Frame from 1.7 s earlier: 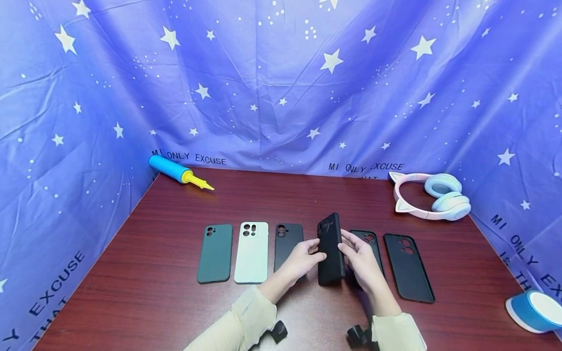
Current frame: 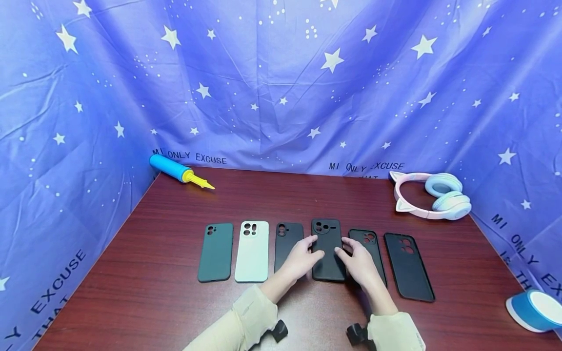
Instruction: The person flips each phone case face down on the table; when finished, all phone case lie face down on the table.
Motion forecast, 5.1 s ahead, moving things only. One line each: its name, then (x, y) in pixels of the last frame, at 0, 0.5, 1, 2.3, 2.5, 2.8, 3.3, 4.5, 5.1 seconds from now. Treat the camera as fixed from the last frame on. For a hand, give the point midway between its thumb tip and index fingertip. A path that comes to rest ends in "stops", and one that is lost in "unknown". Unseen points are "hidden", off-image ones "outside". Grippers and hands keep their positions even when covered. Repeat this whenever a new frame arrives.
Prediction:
left hand: (325, 245) (325, 245) (325, 245) (351, 236) (356, 239) (359, 243) (363, 248) (363, 244) (362, 243)

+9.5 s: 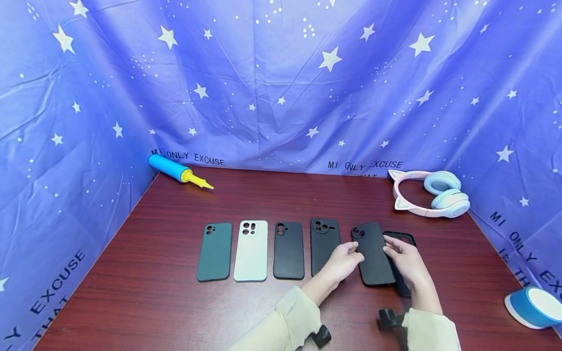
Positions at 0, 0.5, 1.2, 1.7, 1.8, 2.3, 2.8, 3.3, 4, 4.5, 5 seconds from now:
small black phone case: (373, 253) (370, 254) (366, 254) (364, 254) (364, 254) (360, 252) stops
left hand: (367, 250) (365, 248) (365, 249) (364, 247) (364, 247) (361, 245) (360, 242) (380, 243) (401, 256) stops
right hand: (388, 243) (386, 246) (382, 248) (381, 247) (380, 247) (375, 245) (384, 239) (415, 240) (426, 253) (427, 257) (426, 260)

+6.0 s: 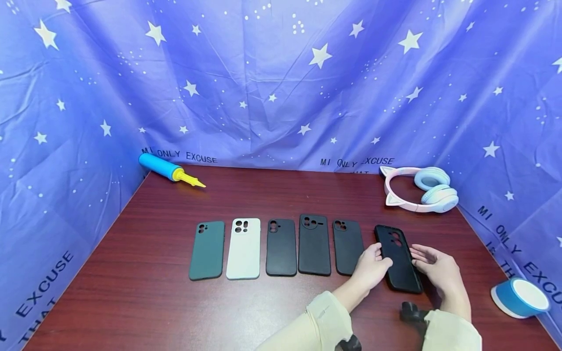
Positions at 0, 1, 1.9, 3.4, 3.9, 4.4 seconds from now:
right hand: (417, 255) (412, 250) (408, 243) unknown

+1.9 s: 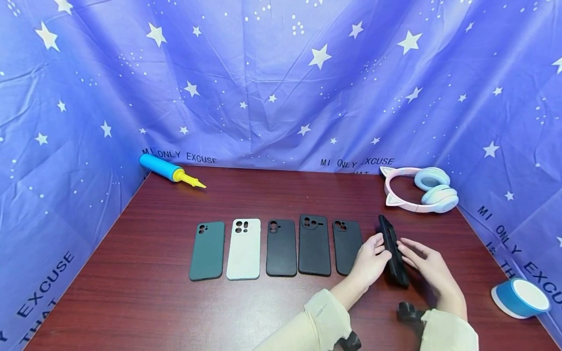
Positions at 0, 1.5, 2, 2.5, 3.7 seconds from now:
left hand: (393, 244) (397, 251) (395, 256) stops

